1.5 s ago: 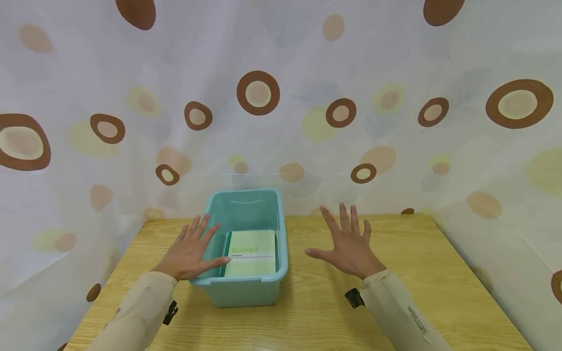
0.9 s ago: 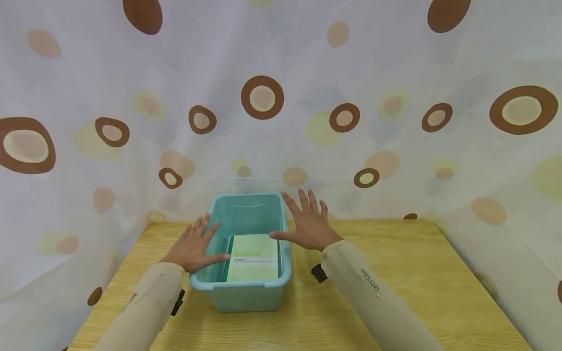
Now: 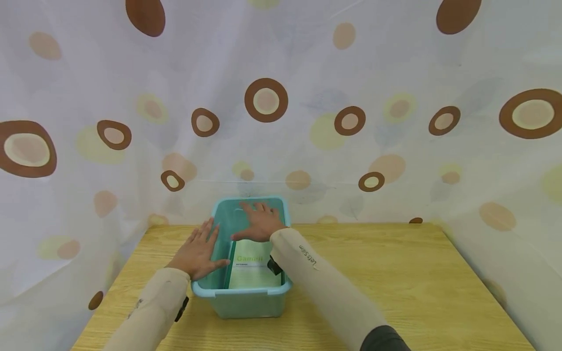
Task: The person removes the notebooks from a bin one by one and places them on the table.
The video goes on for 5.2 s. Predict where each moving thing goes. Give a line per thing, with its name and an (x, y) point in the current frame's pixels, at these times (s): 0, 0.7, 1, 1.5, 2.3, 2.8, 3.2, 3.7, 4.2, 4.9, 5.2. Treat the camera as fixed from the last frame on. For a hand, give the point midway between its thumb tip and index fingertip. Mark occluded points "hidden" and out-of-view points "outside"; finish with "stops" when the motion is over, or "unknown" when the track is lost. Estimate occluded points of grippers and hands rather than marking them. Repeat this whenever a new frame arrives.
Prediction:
light green notebook: (253, 265) (253, 265) (253, 265) (248, 265) (251, 264) (251, 263) (251, 259) (252, 249) (255, 230) (294, 212) (317, 219)
right hand: (244, 218) (240, 240) (240, 248) (240, 244) (237, 235) (237, 231) (236, 227) (235, 212) (239, 186) (278, 162) (302, 169)

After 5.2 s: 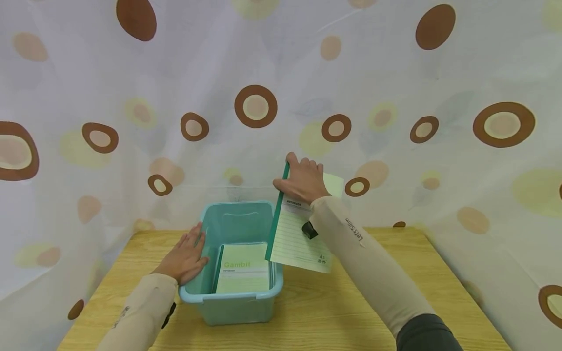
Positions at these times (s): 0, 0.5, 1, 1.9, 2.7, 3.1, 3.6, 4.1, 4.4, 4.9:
light green notebook: (305, 221) (324, 238) (319, 259) (312, 265) stops
right hand: (290, 173) (307, 194) (299, 223) (292, 234) (290, 235) (289, 228) (282, 205) (253, 207) (239, 213) (233, 224)

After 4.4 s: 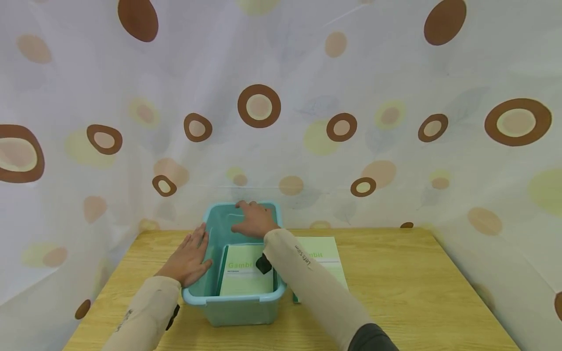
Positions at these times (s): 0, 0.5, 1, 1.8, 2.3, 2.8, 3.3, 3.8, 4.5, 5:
light green notebook: (246, 270) (246, 270) (246, 270) (242, 271) (243, 270) (243, 267) (243, 268) (244, 266) (245, 260) (249, 238)
right hand: (242, 214) (237, 225) (239, 243) (239, 251) (233, 242) (231, 240) (229, 241) (228, 239) (228, 224) (231, 197)

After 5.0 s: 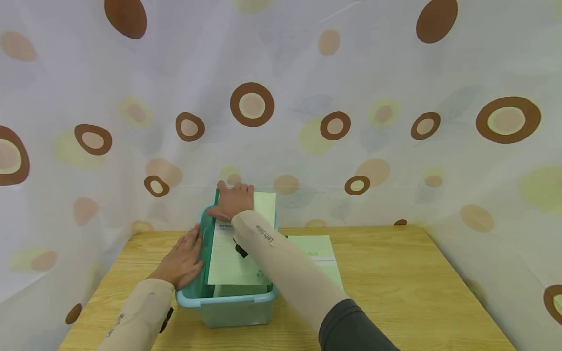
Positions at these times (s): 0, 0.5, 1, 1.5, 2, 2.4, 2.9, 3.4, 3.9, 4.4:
light green notebook: (242, 239) (256, 213) (306, 215) (355, 240) (372, 262) (371, 266) stops
right hand: (225, 197) (241, 164) (291, 172) (337, 201) (350, 225) (345, 229) (344, 233) (337, 237) (338, 233) (330, 223)

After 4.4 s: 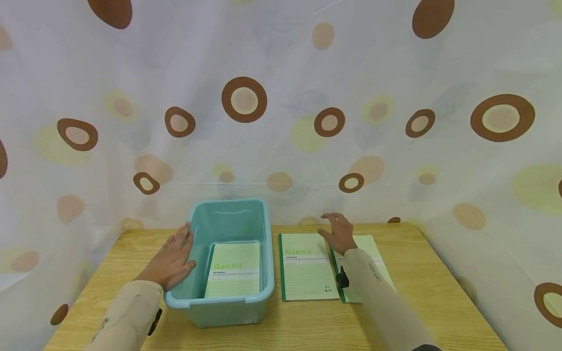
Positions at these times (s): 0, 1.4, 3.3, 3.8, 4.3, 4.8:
right hand: (325, 221) (238, 205) unknown

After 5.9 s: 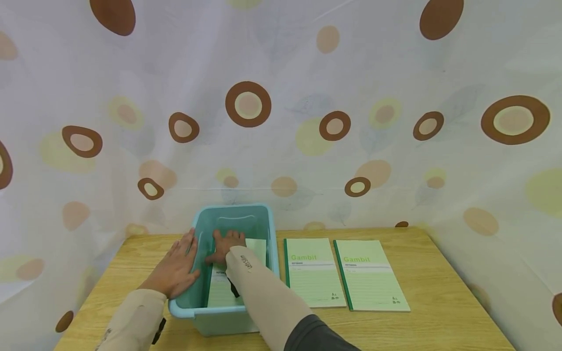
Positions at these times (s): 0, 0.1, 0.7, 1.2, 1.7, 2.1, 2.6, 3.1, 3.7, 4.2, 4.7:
light green notebook: (235, 274) (235, 274) (237, 272) (237, 265) (237, 256) (235, 240) (257, 236) (300, 261) (326, 300) (331, 318) (325, 328)
right hand: (220, 246) (219, 246) (219, 242) (219, 228) (216, 215) (213, 195) (234, 183) (279, 207) (304, 250) (300, 274) (295, 284)

